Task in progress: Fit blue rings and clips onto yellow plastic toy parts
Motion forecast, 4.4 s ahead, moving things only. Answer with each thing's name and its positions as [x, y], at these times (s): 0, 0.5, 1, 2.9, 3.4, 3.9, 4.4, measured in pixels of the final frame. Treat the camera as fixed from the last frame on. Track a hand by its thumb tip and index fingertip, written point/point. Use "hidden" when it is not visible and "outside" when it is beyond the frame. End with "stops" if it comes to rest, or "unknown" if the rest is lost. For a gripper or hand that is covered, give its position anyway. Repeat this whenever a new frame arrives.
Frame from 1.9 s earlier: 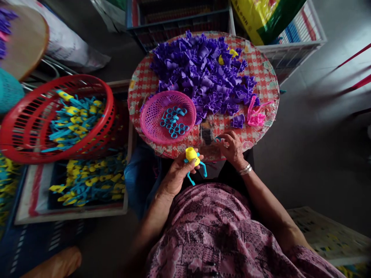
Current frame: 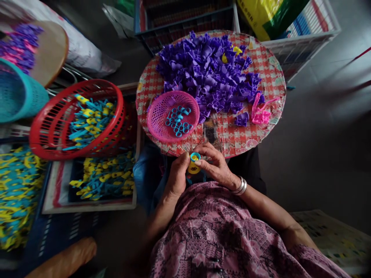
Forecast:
yellow plastic toy with blue legs: [194, 166] [193, 169] [186, 174] [191, 171] [191, 172] [191, 173] [193, 169]
small blue plastic ring: [195, 157] [192, 164] [185, 171] [191, 161] [191, 162] [191, 163] [202, 154]
right hand: [195, 163]/[191, 156] [192, 173]/[187, 160] [185, 178]/[179, 166] [186, 167]/[189, 160] [189, 166]/[187, 160] [187, 167]/[191, 162] [196, 159]/[198, 155]

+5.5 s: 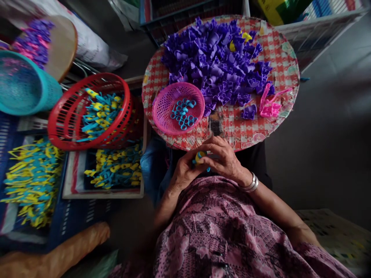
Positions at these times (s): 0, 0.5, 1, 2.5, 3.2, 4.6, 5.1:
small blue plastic ring: [201, 154] [200, 153] [199, 154] [197, 156] [195, 159] [194, 157] [199, 155]
left hand: [210, 166]/[205, 151] [206, 162]/[203, 152] [208, 164]/[204, 157] [205, 166]/[202, 157] [200, 171]/[202, 162] [199, 167]/[199, 158] [207, 164]/[203, 154]
right hand: [198, 159]/[194, 152] [196, 160]/[193, 150] [199, 157]/[192, 153] [195, 159]/[187, 158] [204, 155]/[187, 157] [202, 152]/[189, 151] [198, 157]/[190, 156]

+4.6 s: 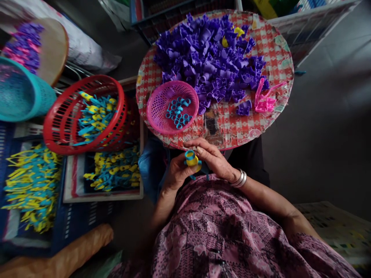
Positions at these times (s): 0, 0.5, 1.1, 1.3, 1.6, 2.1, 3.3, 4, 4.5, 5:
small blue plastic ring: [190, 155] [193, 153] [192, 156] [193, 155] [195, 152] [193, 159] [196, 158] [195, 155] stops
left hand: [195, 165]/[195, 156] [203, 162]/[198, 152] [195, 167]/[197, 158] [197, 167]/[197, 160] [201, 164]/[201, 155] [196, 171]/[197, 162] [202, 169]/[201, 159] [205, 166]/[204, 157] [205, 167]/[206, 159] [205, 164]/[205, 157]
right hand: [195, 150]/[182, 149] [191, 155]/[184, 154] [199, 148]/[183, 154] [196, 152]/[184, 157] [196, 152]/[188, 154] [194, 160]/[185, 163] [197, 159]/[188, 159] [196, 156]/[192, 155] [200, 155]/[192, 154] [199, 154]/[192, 154]

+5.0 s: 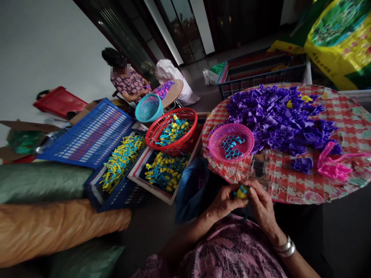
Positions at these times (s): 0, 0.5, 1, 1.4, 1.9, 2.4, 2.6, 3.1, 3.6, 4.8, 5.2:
yellow plastic toy with blue legs: [241, 194] [243, 194] [242, 191] [247, 194] [247, 194] [245, 196] [245, 195] [246, 200] [245, 196] stops
small blue plastic ring: [244, 189] [244, 188] [243, 185] [249, 190] [251, 190] [249, 193] [249, 192] [251, 198] [249, 193] hidden hidden
left hand: [251, 202]/[250, 196] [252, 204]/[251, 192] [248, 197]/[249, 188] [255, 201]/[251, 197] [260, 204]/[252, 193] [258, 203]/[255, 191] [257, 204]/[254, 190] [259, 208]/[257, 195] [259, 206]/[258, 193] [254, 206]/[252, 195] [255, 207]/[252, 195]
right hand: [248, 190]/[240, 187] [256, 184]/[245, 178] [253, 180]/[243, 180] [256, 186]/[244, 185] [256, 194]/[246, 183] [250, 196]/[240, 185] [249, 196]/[241, 184] [250, 201]/[242, 190] [250, 196]/[244, 188] [250, 191]/[246, 187] [251, 192]/[247, 187]

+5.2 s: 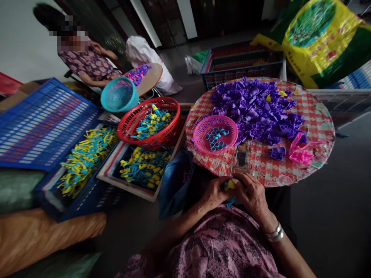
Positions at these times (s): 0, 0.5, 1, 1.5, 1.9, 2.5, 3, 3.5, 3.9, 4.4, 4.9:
yellow plastic toy with blue legs: [230, 185] [230, 184] [233, 187] [236, 191] [236, 194] [236, 197] [236, 197] [235, 198] [237, 199] [248, 214] [246, 212]
small blue plastic ring: hidden [230, 179] [234, 181] [238, 187] [238, 188] [239, 194] [239, 193] [236, 192] [239, 193] [253, 213] hidden
left hand: [239, 194]/[237, 184] [238, 194]/[235, 180] [240, 195]/[239, 184] [242, 200]/[241, 190] [241, 203]/[243, 193] [245, 205]/[245, 190] [249, 207]/[245, 194] [242, 208]/[241, 196] [253, 213]/[243, 204] [254, 221]/[252, 209] [249, 218]/[249, 207]
right hand: [236, 181]/[232, 177] [246, 175]/[240, 174] [250, 179]/[239, 176] [243, 192]/[231, 185] [254, 186]/[235, 179] [239, 200]/[234, 191] [240, 198]/[232, 191] [253, 175]/[241, 177] [247, 167]/[238, 172] [241, 189]/[237, 192] [243, 184]/[235, 187]

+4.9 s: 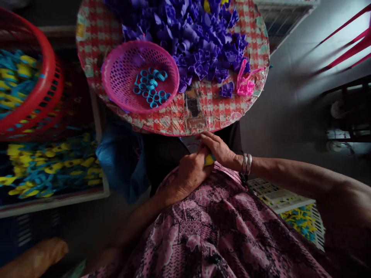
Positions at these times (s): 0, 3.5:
yellow plastic toy with blue legs: [209, 159] [185, 148]
left hand: [212, 162]/[210, 153] [206, 149]/[195, 153]

